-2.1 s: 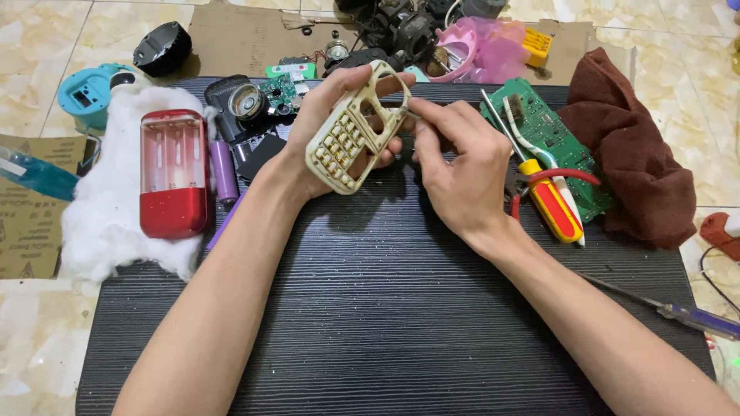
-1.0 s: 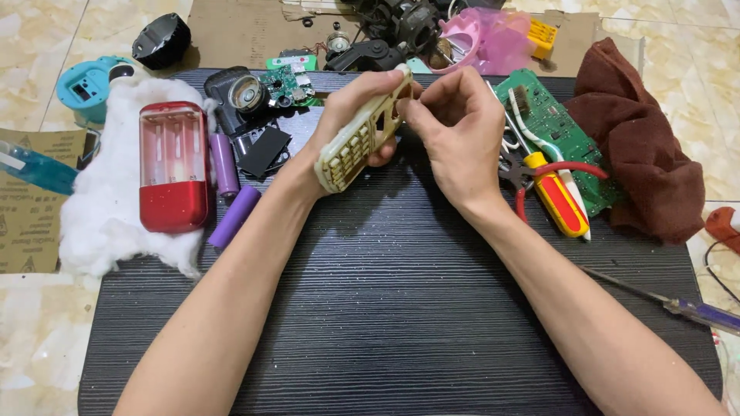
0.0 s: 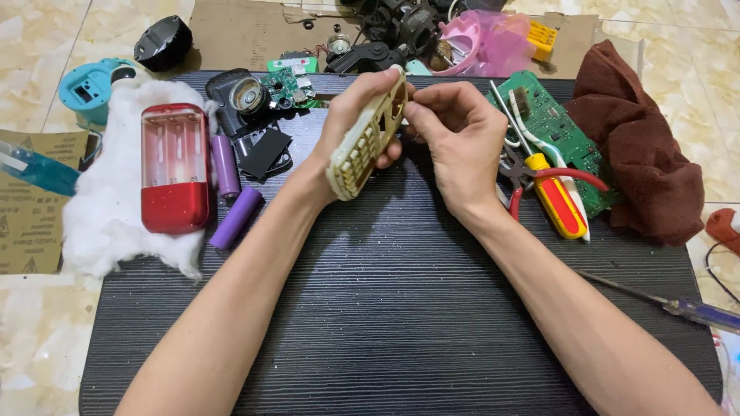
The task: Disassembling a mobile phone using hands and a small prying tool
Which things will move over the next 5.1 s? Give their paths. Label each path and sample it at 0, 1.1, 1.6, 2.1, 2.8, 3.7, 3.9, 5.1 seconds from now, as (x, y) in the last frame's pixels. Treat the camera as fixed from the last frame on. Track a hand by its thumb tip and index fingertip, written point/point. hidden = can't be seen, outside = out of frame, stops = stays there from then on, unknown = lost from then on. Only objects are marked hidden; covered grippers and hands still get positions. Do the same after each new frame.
small flat metal blade: hidden hidden hidden (395, 106) hidden hidden hidden (413, 101)
left hand: (391, 70)/(414, 95) (390, 86)/(412, 94) (388, 81)/(412, 91) (388, 84)/(409, 93) (390, 79)/(410, 93) (375, 70)/(414, 92) (383, 70)/(403, 81) (351, 56)/(400, 65)
right hand: (409, 104)/(417, 101) (398, 104)/(411, 108) (401, 102)/(411, 107) (401, 100)/(420, 117) (406, 100)/(413, 109) (425, 89)/(435, 108) (420, 90)/(432, 109) (409, 105)/(419, 94)

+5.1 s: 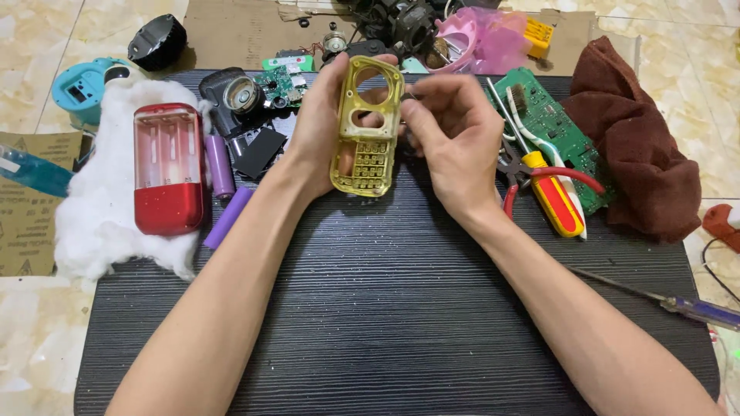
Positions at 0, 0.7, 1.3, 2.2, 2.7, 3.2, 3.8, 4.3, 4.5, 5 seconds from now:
cream and gold phone casing: (368, 127) (354, 113) (348, 115) (363, 120) (370, 121) stops
left hand: (345, 53)/(395, 62) (298, 52)/(355, 37) (291, 67)/(357, 54) (357, 45)/(397, 54) (384, 54)/(415, 52) (382, 51)/(414, 51) (384, 52)/(415, 51) stops
right hand: (404, 103)/(414, 91) (377, 129)/(375, 114) (366, 136)/(363, 121) (366, 166)/(356, 154) (366, 157)/(359, 155) (367, 158)/(358, 152) (367, 164)/(359, 160) (367, 161)/(361, 155) stops

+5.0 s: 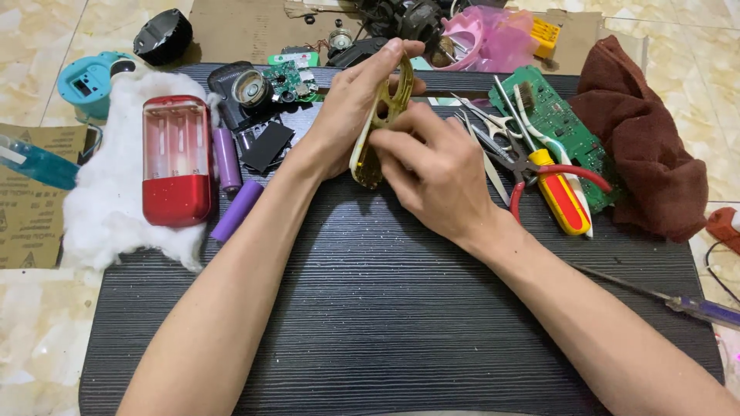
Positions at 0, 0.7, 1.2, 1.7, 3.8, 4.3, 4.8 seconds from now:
left hand: (397, 46)/(426, 52) (397, 45)/(426, 52) (396, 47)/(424, 53) (392, 43)/(423, 51) (373, 34)/(407, 38) stops

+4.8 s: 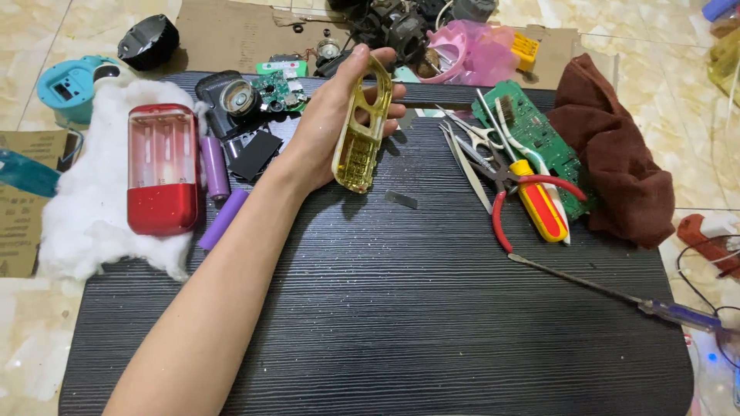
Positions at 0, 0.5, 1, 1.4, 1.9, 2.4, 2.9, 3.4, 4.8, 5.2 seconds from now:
left hand: (363, 49)/(396, 52) (362, 44)/(394, 58) (356, 39)/(389, 57) (381, 54)/(406, 60) (382, 55)/(404, 61) (395, 60)/(414, 65) (391, 59)/(410, 70) (389, 59)/(410, 68) (367, 45)/(394, 51) (364, 46)/(393, 53)
right hand: (661, 385)/(647, 373) (390, 220)/(391, 227) (397, 194)/(396, 195) (364, 153)/(368, 151) (364, 169)/(357, 156) (365, 169)/(358, 163) (363, 170)/(358, 165) (363, 163)/(358, 157) (413, 152)/(410, 145) (489, 157)/(500, 154)

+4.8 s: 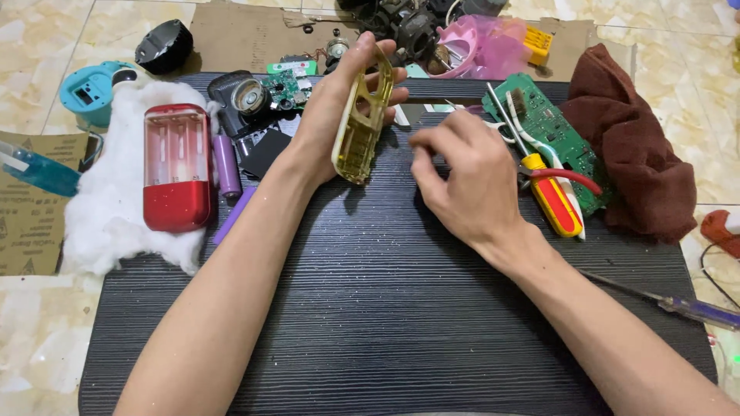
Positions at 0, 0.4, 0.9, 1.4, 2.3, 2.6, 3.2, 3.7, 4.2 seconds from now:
silver metal tweezers: (477, 162) (477, 162) (451, 132) (422, 148) (415, 159) (412, 160) (412, 166) (417, 158) (415, 161)
left hand: (371, 43)/(399, 49) (369, 44)/(398, 50) (367, 44)/(400, 45) (377, 55)/(405, 50) (397, 71)/(415, 54) stops
right hand: (419, 149)/(416, 142) (497, 153)/(508, 149) (443, 139)/(461, 139) (417, 174)/(386, 142) (368, 155)/(377, 154) (361, 149)/(378, 154) (364, 152)/(382, 159) (372, 144)/(388, 151) (367, 147)/(386, 158)

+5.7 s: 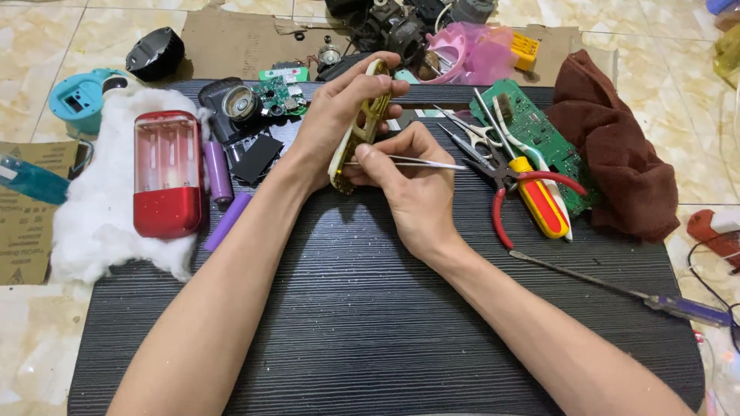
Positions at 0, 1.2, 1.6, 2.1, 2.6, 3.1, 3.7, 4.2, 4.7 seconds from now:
right hand: (361, 149)/(377, 159) (357, 158)/(371, 162) stops

